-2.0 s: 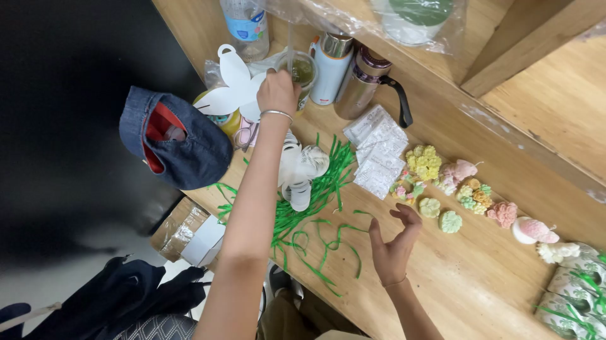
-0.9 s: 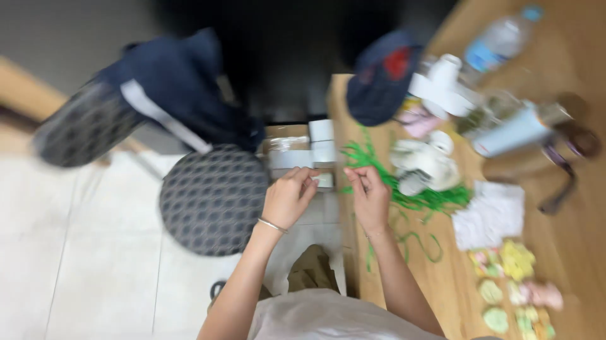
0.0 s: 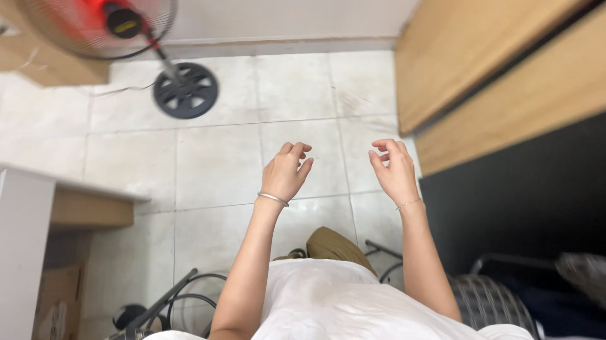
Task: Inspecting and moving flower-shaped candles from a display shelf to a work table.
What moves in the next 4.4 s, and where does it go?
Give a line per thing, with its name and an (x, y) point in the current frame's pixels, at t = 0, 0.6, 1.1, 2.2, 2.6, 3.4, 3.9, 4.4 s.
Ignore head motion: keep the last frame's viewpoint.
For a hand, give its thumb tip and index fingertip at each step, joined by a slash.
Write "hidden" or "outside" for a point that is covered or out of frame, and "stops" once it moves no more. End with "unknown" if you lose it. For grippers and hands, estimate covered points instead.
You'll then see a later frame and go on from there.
left hand: (310, 160)/(308, 153) (193, 92)/(184, 88) (52, 90)/(38, 90) outside outside outside outside outside
right hand: (372, 152)/(375, 145) (222, 55)/(219, 48) (74, 46)/(67, 41) outside outside outside outside outside

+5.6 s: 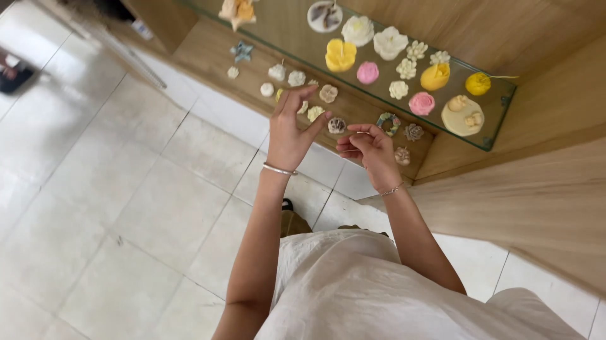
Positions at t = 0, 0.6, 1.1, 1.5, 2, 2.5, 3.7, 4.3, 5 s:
yellow five-petal flower candle: (340, 55) (345, 46) (380, 89) (496, 235) outside outside outside outside outside
left hand: (328, 112)/(314, 86) (351, 70)/(351, 28) (381, 124)/(390, 70) (475, 255)/(521, 225) outside outside outside outside outside
right hand: (355, 135)/(349, 130) (346, 111)/(343, 104) (406, 128)/(389, 107) (514, 265)/(501, 222) outside outside outside outside outside

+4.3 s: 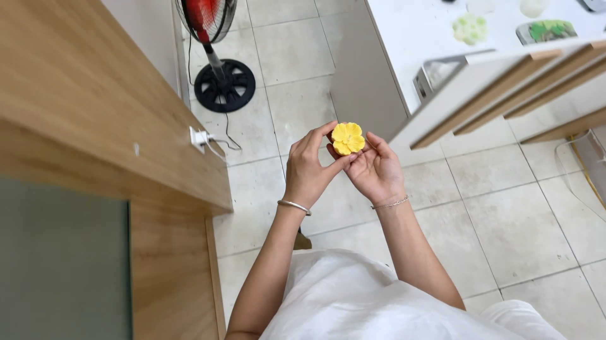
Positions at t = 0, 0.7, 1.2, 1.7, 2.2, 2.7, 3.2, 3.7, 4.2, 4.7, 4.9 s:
yellow five-petal flower candle: (347, 138) outside outside outside outside outside outside outside outside outside outside
left hand: (351, 158)/(333, 122) outside outside outside outside outside outside outside outside outside outside
right hand: (371, 134)/(344, 126) outside outside outside outside outside outside outside outside outside outside

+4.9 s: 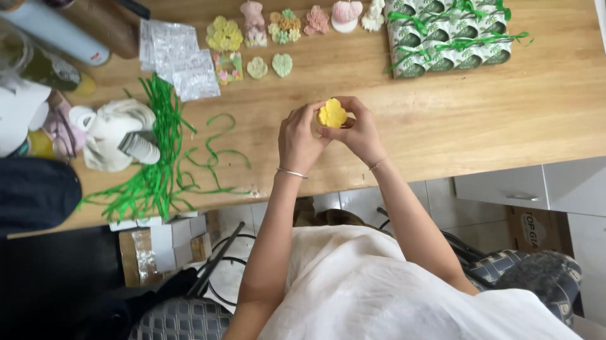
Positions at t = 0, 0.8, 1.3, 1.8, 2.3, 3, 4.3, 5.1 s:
yellow five-petal flower candle: (332, 113) (309, 62) (304, 62) (303, 53) (303, 53) (303, 53) (303, 53) hidden
left hand: (331, 127)/(323, 101) (286, 129)/(281, 119) (284, 127)/(280, 118) (297, 121)/(293, 113) (286, 173)/(266, 159) (270, 217)/(255, 208) outside outside
right hand: (323, 126)/(333, 100) (305, 76)/(312, 52) (301, 76)/(307, 52) (327, 95)/(331, 74) (285, 127)/(277, 117) (269, 172)/(263, 168) outside outside

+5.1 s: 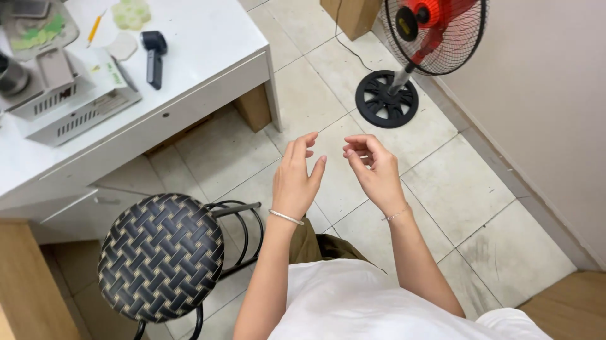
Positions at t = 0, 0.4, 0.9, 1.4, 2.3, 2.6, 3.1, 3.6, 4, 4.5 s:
left hand: (325, 159)/(315, 135) (328, 48)/(321, 27) outside outside outside outside outside outside outside outside
right hand: (349, 151)/(348, 140) (349, 47)/(349, 39) outside outside outside outside outside outside outside outside

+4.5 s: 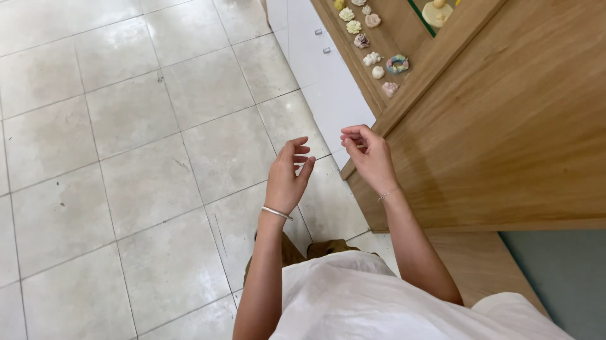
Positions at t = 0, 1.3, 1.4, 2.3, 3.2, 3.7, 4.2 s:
pale peach flower candle: (372, 20) (372, 20) (372, 20) (372, 20) (372, 20) (391, 13) outside
left hand: (313, 158)/(305, 141) outside outside (355, 4)/outside (376, 30)/(388, 20) (385, 29)/(394, 16) outside
right hand: (347, 140)/(343, 132) outside outside (380, 2)/(381, 0) (371, 9)/(374, 10) (370, 16)/(373, 18) outside

